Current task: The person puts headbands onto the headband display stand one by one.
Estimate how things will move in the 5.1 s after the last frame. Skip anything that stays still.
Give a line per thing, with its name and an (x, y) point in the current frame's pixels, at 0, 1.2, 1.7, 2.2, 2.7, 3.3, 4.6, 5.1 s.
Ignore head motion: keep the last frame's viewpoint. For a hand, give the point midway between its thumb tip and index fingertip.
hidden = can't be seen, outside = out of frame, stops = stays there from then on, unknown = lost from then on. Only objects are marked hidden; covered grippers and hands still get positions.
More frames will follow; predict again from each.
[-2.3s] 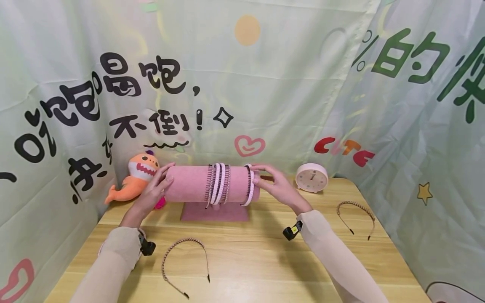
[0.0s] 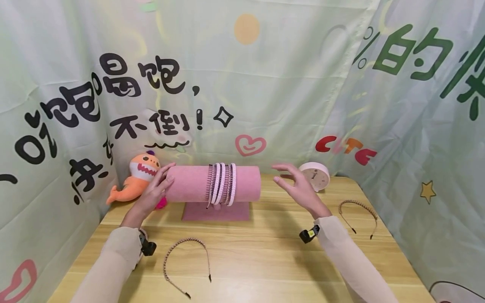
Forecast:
thin braided headband: (359, 209) (359, 209) (359, 209) (357, 209) (351, 211) (336, 214) (332, 214) (332, 215)
right hand: (277, 173) (335, 188) (345, 200) (345, 210) (335, 215) (321, 218) (345, 207) (346, 214)

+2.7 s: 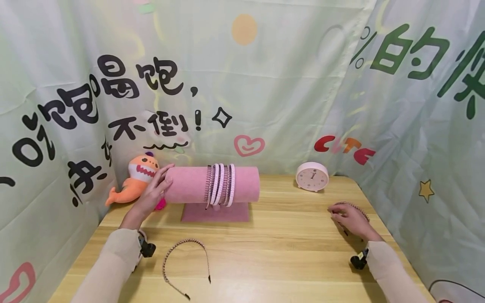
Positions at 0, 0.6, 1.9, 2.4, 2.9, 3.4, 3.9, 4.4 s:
thin braided headband: (350, 210) (335, 213) (331, 214) (331, 214) (331, 214) (331, 214) (326, 218) (328, 219)
right hand: (335, 214) (320, 218) (344, 206) (345, 214) (344, 215) (346, 214) (342, 216) (342, 217)

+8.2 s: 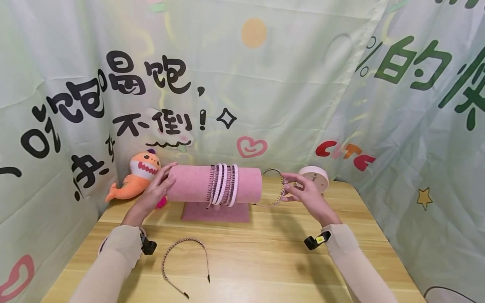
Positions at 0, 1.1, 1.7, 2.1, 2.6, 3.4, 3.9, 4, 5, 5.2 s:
pink headband display stand: (214, 191) (214, 191) (214, 192) (214, 192) (215, 191) (216, 191) (216, 191) (216, 191) (245, 196) (251, 196)
white headband: (236, 185) (236, 185) (236, 185) (236, 185) (236, 185) (236, 185) (236, 185) (236, 185) (267, 190) (274, 192)
thin braided headband: (277, 184) (259, 185) (252, 185) (245, 185) (240, 185) (241, 185) (241, 185) (241, 185) (272, 191) (279, 193)
left hand: (177, 170) (177, 170) (177, 170) (177, 170) (177, 170) (178, 170) (178, 170) (178, 169) (210, 173) (216, 174)
right hand: (287, 181) (263, 176) (257, 175) (249, 175) (244, 176) (260, 172) (260, 174) (261, 174) (292, 179) (298, 181)

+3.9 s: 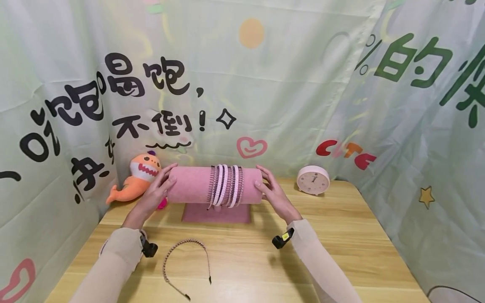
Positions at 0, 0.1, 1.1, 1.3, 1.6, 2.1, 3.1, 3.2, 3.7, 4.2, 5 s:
pink headband display stand: (216, 192) (216, 192) (246, 196) (252, 196) (255, 198) stops
white headband: (236, 185) (236, 185) (268, 191) (275, 192) (278, 193) stops
thin braided headband: (241, 186) (241, 186) (272, 192) (279, 193) (283, 194) stops
thin braided headband: (186, 258) (186, 258) (186, 258) (186, 258) (186, 258) (186, 258) (186, 258) (186, 258) (186, 258) (187, 257) (188, 245)
left hand: (178, 171) (178, 171) (210, 174) (216, 174) (221, 175) (217, 176) (191, 223) (191, 227) (191, 245) (192, 247) (190, 237)
right hand: (260, 174) (261, 174) (292, 179) (299, 181) (304, 182) stops

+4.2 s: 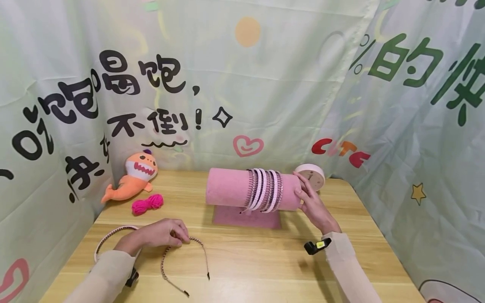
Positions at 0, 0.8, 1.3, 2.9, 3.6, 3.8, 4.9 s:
thin braided headband: (183, 255) (184, 243) (184, 240) (176, 220) (189, 194) (195, 188) (210, 187)
left hand: (189, 246) (186, 235) (183, 232) (174, 208) (189, 185) (197, 178) (215, 173)

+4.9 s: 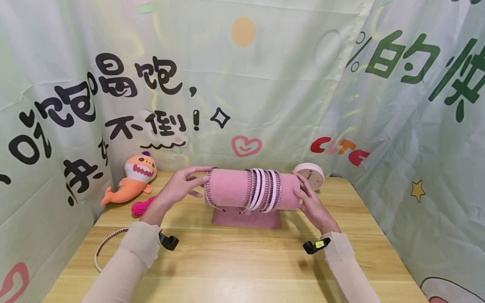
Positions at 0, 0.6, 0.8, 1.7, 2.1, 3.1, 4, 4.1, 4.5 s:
thin braided headband: (208, 188) (215, 188) (220, 188) (233, 188) stops
left hand: (213, 174) (221, 174) (226, 173) (239, 173) (236, 171) (186, 182) (135, 212) (131, 215) (122, 226)

